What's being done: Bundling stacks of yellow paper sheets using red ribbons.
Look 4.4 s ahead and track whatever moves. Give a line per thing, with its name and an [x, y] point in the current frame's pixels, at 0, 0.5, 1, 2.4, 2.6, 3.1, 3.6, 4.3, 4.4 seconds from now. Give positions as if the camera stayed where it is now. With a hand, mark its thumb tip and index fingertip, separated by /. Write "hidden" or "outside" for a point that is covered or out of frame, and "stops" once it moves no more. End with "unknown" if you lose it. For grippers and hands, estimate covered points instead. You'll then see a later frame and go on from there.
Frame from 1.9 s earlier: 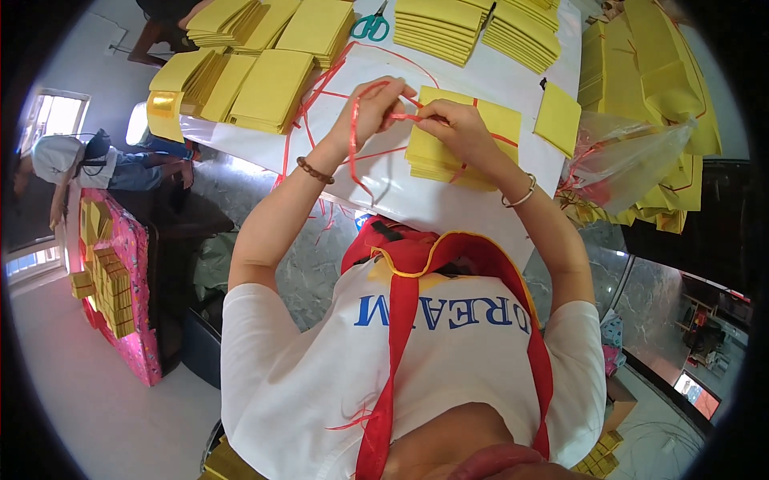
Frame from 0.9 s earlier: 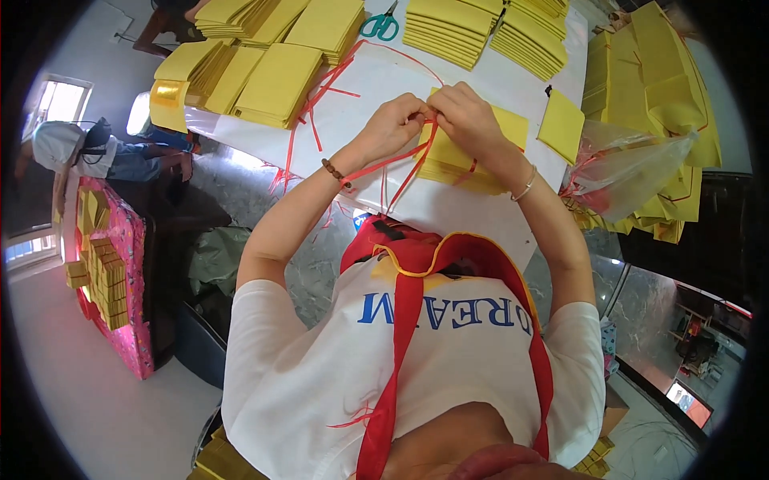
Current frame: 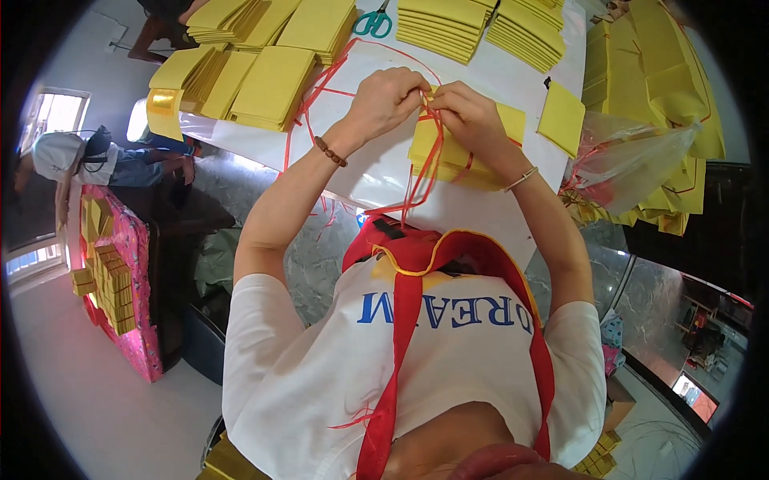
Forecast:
teal-handled scissors: [376, 19] [376, 19] [376, 19] [371, 56] [359, 166] [399, 170] [385, 66] [380, 35] [383, 34]
left hand: [416, 90]/[423, 88] [403, 94]/[401, 89] [372, 69]/[378, 65] [374, 80]/[380, 63] [345, 181]/[390, 161] [389, 192]/[403, 183] [384, 72]/[378, 55] [384, 40]/[377, 35] [386, 38]/[380, 33]
right hand: [438, 108]/[435, 106] [449, 140]/[449, 135] [458, 188]/[451, 181] [455, 184]/[440, 181] [463, 180]/[445, 183] [451, 183]/[441, 195] [387, 180]/[374, 190] [407, 112]/[391, 140] [411, 104]/[393, 132]

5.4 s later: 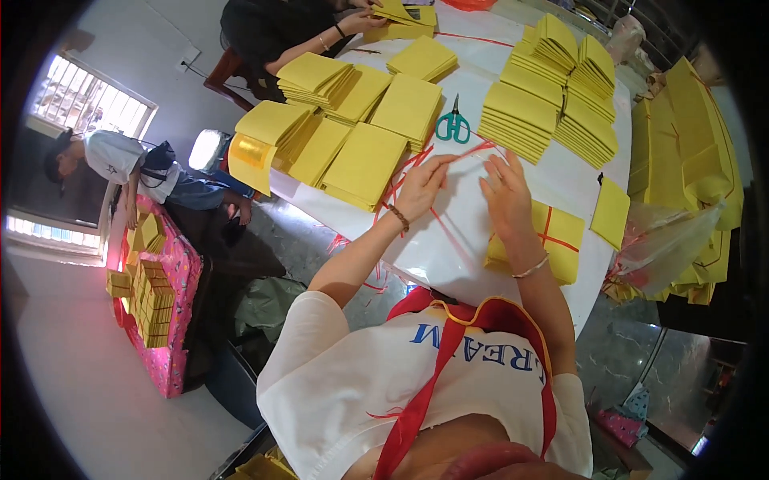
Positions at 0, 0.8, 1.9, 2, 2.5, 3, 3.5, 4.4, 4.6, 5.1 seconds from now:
red tying ribbon: [544, 236] [544, 236] [581, 254] [574, 243] [553, 245] [550, 239] [549, 252] [551, 268] [545, 277] [552, 279]
red ribbon offcut: [457, 157] [431, 184] stops
left hand: [448, 170]/[450, 149] [439, 192]/[447, 180] [506, 169]/[528, 185] [503, 170]/[524, 187] [512, 180]/[531, 187] [519, 191]/[507, 174] [528, 217]/[507, 178] [544, 235]/[550, 200] [546, 241]/[552, 211] [544, 241]/[555, 213]
right hand: [505, 161]/[500, 152] [626, 244]/[624, 232] [597, 241]/[572, 228] [591, 238]/[566, 228] [586, 241]/[564, 226] [575, 230]/[568, 216] [568, 230]/[576, 213] [565, 243]/[586, 219] [540, 264]/[556, 241] [554, 264]/[565, 237]

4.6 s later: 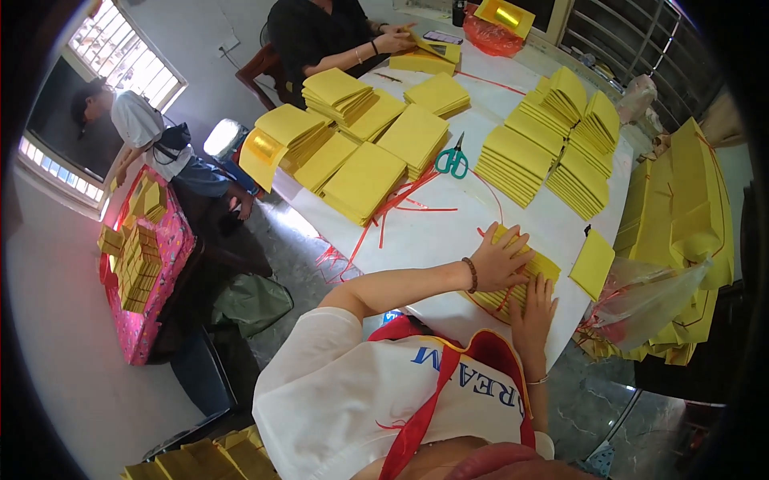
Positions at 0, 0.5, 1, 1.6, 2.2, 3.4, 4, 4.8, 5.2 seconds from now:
stack of folded yellow paper: [514, 281] [513, 281] [516, 278] [522, 283] [517, 283] [526, 264] [526, 262] [523, 258] [516, 262]
red tying ribbon: [505, 298] [507, 294] [517, 279] [522, 286] [515, 282] [532, 256] [535, 255] [532, 254] [525, 258]
left hand: [523, 280]/[532, 252] [521, 279]/[536, 255] [498, 226]/[519, 238] [505, 225]/[533, 234] [514, 252]/[514, 225] [514, 243]/[522, 230] [518, 231]/[515, 194] [497, 206]/[496, 196] [482, 236]/[497, 245]
right hand: [514, 300]/[533, 281] [526, 301]/[542, 279] [557, 299]/[542, 283] [561, 291]/[553, 276] [543, 300]/[549, 285] [556, 290]/[546, 273] [545, 245]/[564, 225] [569, 239]/[570, 230] [551, 272]/[539, 255]

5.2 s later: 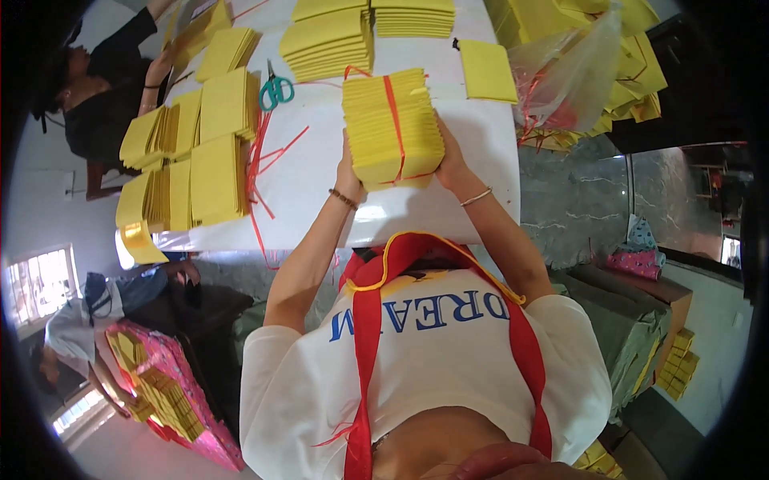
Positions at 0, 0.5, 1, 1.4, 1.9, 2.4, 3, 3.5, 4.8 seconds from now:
stack of folded yellow paper: [392, 127] [401, 135] [400, 133] [426, 111] [450, 42] [437, 40] stops
red tying ribbon: [394, 118] [400, 105] [405, 171] [431, 153] [451, 66] [454, 75] stops
left hand: [342, 130]/[369, 125] [327, 118]/[352, 93] [349, 138]/[369, 135] [369, 121]/[390, 111] [403, 54]/[415, 54] [392, 68]/[400, 70] [292, 45]/[281, 57] [155, 66]/[172, 58] [154, 96]/[166, 83]
right hand: [437, 109]/[415, 101] [454, 110]/[425, 100] [452, 131]/[437, 129] [468, 124]/[448, 114] [488, 64]/[468, 57] [508, 96]/[497, 93] [371, 95]/[376, 78] [410, 132]/[399, 136] [509, 87]/[515, 83]

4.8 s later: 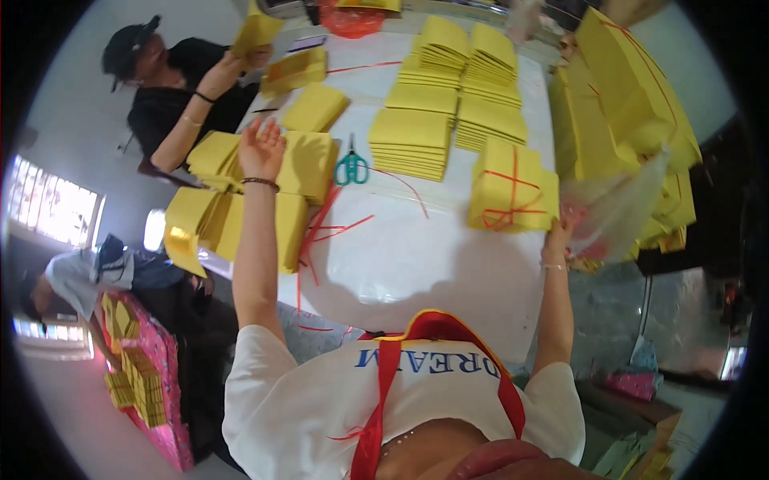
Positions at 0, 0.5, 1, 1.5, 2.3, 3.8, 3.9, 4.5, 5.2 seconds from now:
yellow sheet with silver foil square: [256, 34] [256, 34] [278, 119] [474, 254] [577, 274] [538, 138] [544, 144] [532, 143] [541, 147]
left hand: [244, 127]/[258, 120] [232, 133]/[265, 121] [265, 140]/[268, 133] [441, 258]/[444, 253] [497, 185]/[506, 175] [488, 129]/[510, 110] [480, 136]/[509, 121] [482, 147]/[508, 140] [487, 146]/[513, 135]
right hand: [553, 218]/[559, 214] [560, 243]/[565, 238] [558, 257]/[562, 250] [533, 278]/[519, 262] [585, 284]/[587, 273] [557, 134]/[555, 127] [558, 138]/[556, 132] [546, 142]/[546, 136] [551, 145]/[560, 137]

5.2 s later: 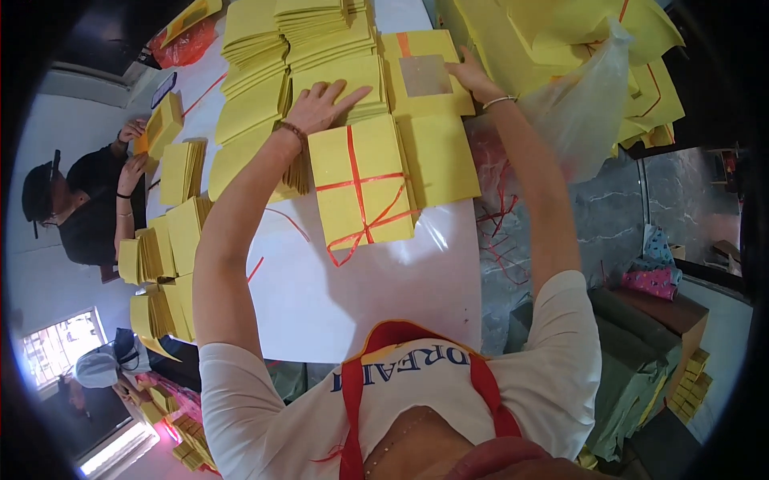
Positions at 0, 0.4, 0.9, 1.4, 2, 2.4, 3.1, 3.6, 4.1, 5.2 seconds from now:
yellow sheet with silver foil square: [424, 74] [400, 45] [400, 45] [400, 45] [400, 45] [400, 45] [400, 45] hidden hidden hidden
single folded yellow paper: [439, 158] [431, 162] [455, 129] [415, 85] [409, 89] stops
stack of folded yellow paper: [243, 162] [243, 162] [243, 162] [243, 162] [243, 162] [258, 173] [255, 182] [300, 302] [312, 300] [314, 305]
left hand: [342, 117]/[365, 88] [342, 124]/[358, 88] [343, 126]/[357, 88] [342, 128]/[356, 88] [208, 144]/[189, 140] [235, 171]/[249, 172] [230, 197]/[235, 176] [289, 320]/[252, 267] [302, 325]/[276, 279] [319, 329]/[266, 291]
right hand: [437, 66]/[450, 49] [449, 158]/[466, 130] [471, 129]/[489, 103] [424, 72]/[429, 52] [407, 181]/[400, 152] [271, 163]/[310, 147] [292, 182]/[303, 165] [336, 332]/[343, 261] [338, 317]/[341, 267] [337, 328]/[329, 275]

